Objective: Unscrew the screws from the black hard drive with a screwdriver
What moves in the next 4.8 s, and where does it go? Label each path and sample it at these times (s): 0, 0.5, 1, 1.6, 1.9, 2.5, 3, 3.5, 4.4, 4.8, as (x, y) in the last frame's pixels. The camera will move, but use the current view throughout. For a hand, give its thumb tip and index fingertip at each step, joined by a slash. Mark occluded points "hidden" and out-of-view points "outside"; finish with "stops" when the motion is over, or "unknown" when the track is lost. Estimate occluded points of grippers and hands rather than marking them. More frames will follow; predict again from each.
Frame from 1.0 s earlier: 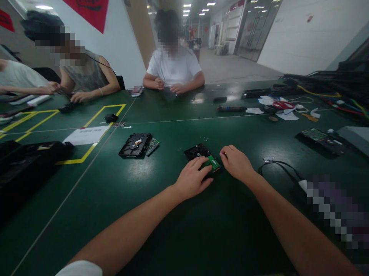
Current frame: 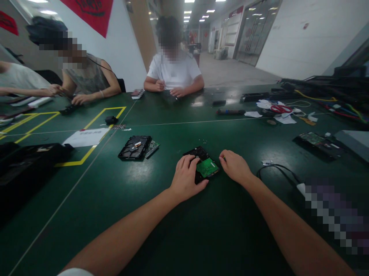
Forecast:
left hand: (206, 180)/(202, 158) (202, 180)/(202, 159) (206, 181)/(201, 159) (207, 179)/(201, 158) (215, 190)/(216, 173) (214, 190)/(215, 171) (214, 190)/(214, 171) (214, 190)/(214, 171) (214, 189)/(214, 171) (176, 154)/(176, 149)
right hand: (221, 156)/(221, 158) (223, 154)/(223, 156) (223, 155)/(222, 156) (220, 153)/(219, 154) (211, 158)/(211, 161) (200, 160)/(199, 162) (198, 160)/(199, 161) (199, 160)/(200, 160) (212, 150)/(213, 149) (228, 150)/(228, 145)

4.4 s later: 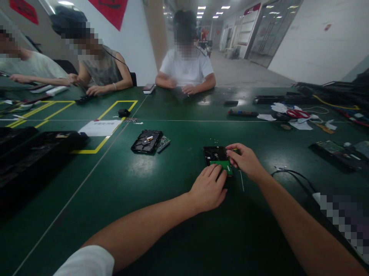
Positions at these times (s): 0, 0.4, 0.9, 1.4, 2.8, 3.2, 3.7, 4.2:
black hard drive with green circuit board: (218, 162) (220, 162) (221, 163) (219, 161) (221, 159) (230, 175) (225, 178) (221, 172)
screwdriver with black and yellow handle: (239, 165) (244, 164) (246, 167) (241, 162) (247, 164) (251, 165) (251, 158) (243, 156)
left hand: (227, 190)/(228, 172) (192, 152)/(191, 147) (221, 178)/(212, 156) (214, 175)/(210, 149) (231, 171)/(222, 145) (222, 190)/(237, 158) (243, 205)/(232, 169) (245, 189)/(238, 168)
right hand: (227, 150)/(227, 149) (242, 152)/(242, 146) (236, 158)/(234, 150) (232, 156)/(227, 143) (241, 150)/(241, 146) (243, 149)/(244, 145) (242, 144)/(243, 142) (240, 141)/(243, 139)

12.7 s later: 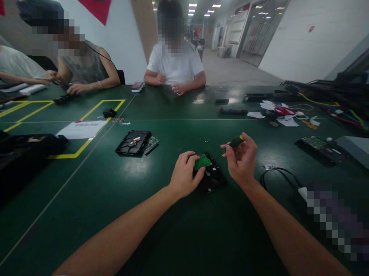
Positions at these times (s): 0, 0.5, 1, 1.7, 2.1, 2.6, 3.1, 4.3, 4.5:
screwdriver with black and yellow handle: (231, 145) (228, 149) (226, 149) (224, 151) (225, 149) (229, 149) (228, 149) stops
left hand: (203, 168)/(201, 158) (215, 195)/(204, 162) (214, 193)/(204, 163) (213, 197)/(203, 162) (212, 197)/(204, 162) (210, 194)/(207, 160) (210, 194)/(207, 161) unknown
right hand: (226, 149)/(242, 134) (223, 153)/(237, 138) (222, 154)/(236, 138) (220, 156)/(231, 138) (221, 155)/(231, 138) (225, 153)/(234, 139) (226, 153)/(232, 138) (223, 154)/(234, 140) (221, 153)/(233, 141)

